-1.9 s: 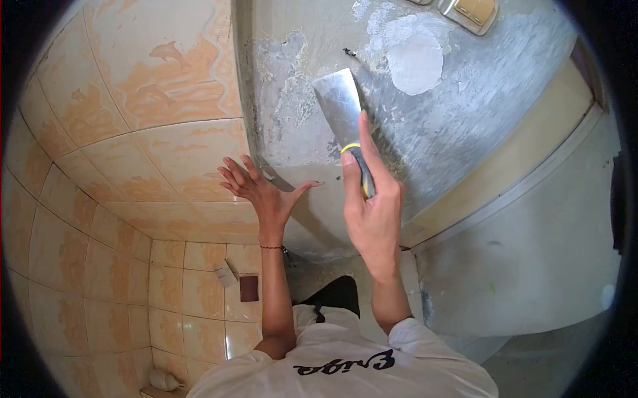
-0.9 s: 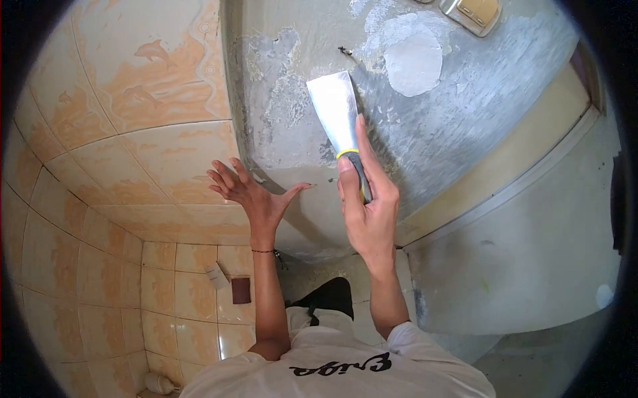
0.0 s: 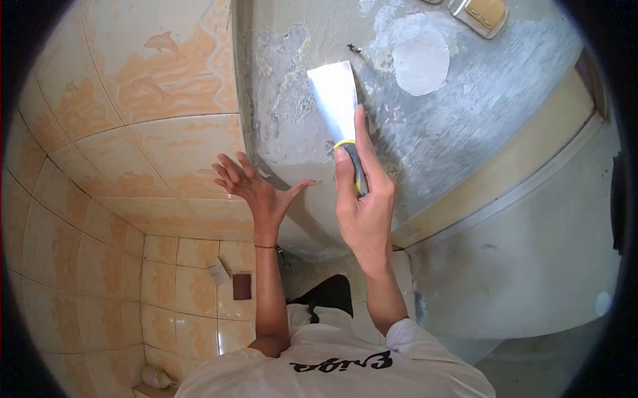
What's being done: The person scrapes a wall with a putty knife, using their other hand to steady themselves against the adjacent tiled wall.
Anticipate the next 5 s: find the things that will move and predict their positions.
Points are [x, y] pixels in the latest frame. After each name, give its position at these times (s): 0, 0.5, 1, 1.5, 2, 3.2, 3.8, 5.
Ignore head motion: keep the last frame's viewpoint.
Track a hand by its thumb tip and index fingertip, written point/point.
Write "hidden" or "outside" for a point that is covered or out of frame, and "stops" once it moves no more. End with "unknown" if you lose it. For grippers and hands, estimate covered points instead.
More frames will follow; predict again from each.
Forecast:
putty knife with gray and yellow handle: [342, 127] [336, 129] [339, 136] [338, 136] [336, 127] [345, 141] [346, 138] [349, 172]
right hand: [345, 154]/[363, 110] [341, 152]/[357, 110] [338, 164]/[355, 124] [341, 161]/[360, 119] [338, 158]/[352, 122] [343, 165]/[358, 131] [346, 163]/[361, 126] [356, 195]/[343, 163]

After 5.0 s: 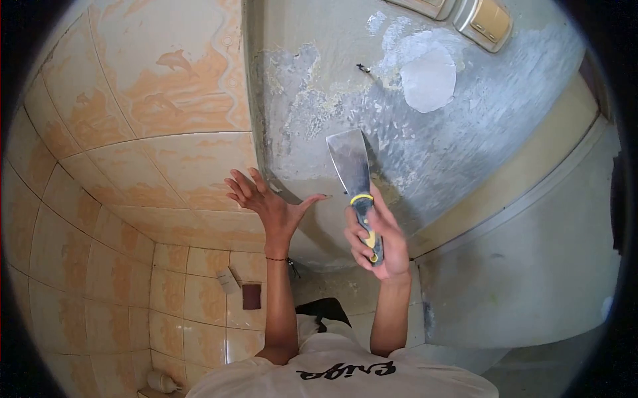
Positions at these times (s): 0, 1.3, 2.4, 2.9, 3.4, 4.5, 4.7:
putty knife with gray and yellow handle: [359, 189] [368, 169] [360, 168] [360, 171] [356, 165] [356, 165] [356, 170]
right hand: [366, 212]/[353, 180] [388, 178]/[364, 153] [380, 178]/[356, 150] [380, 180]/[356, 155] [376, 176]/[352, 151] [373, 175]/[350, 152] [376, 181]/[353, 157]

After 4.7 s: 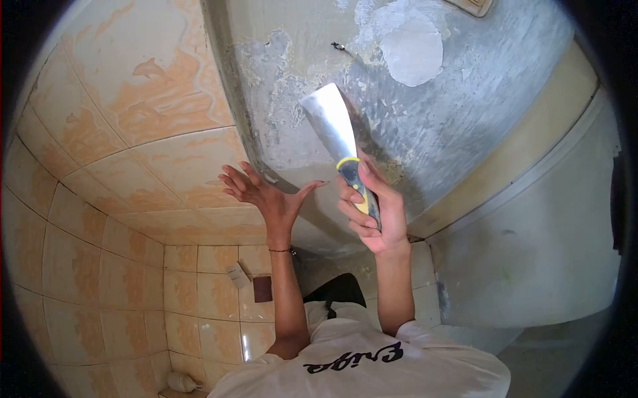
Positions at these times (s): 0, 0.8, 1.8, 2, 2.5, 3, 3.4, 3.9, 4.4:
right hand: [367, 162]/[341, 140] [373, 163]/[350, 138] [365, 154]/[340, 130] [369, 158]/[344, 134] [361, 155]/[334, 132] [353, 167]/[330, 158] [350, 171]/[361, 124] [341, 185]/[335, 182] [343, 171]/[338, 185]

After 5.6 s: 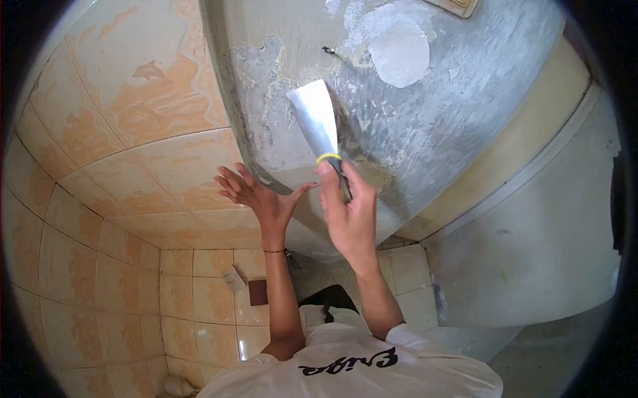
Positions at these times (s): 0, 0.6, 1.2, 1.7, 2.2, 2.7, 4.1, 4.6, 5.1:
putty knife with gray and yellow handle: [324, 143] [322, 143] [336, 145] [339, 151] [332, 139] [334, 144] [324, 146] [323, 147] [327, 151]
right hand: [325, 170]/[323, 179] [320, 169]/[319, 179] [333, 171]/[327, 180] [337, 175]/[333, 184] [332, 165]/[330, 174] [336, 170]/[334, 180] [328, 170]/[337, 134] [324, 169]/[338, 133] [330, 169]/[342, 132]

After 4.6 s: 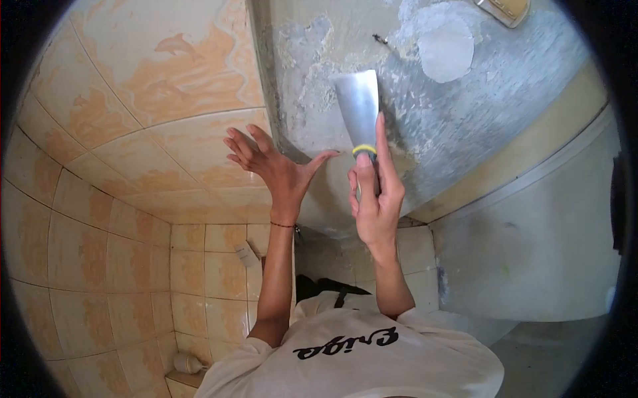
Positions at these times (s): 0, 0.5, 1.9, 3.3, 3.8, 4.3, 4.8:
right hand: [363, 158]/[377, 121] [370, 159]/[381, 121] [364, 156]/[375, 117] [363, 152]/[375, 114] [364, 149]/[378, 107] stops

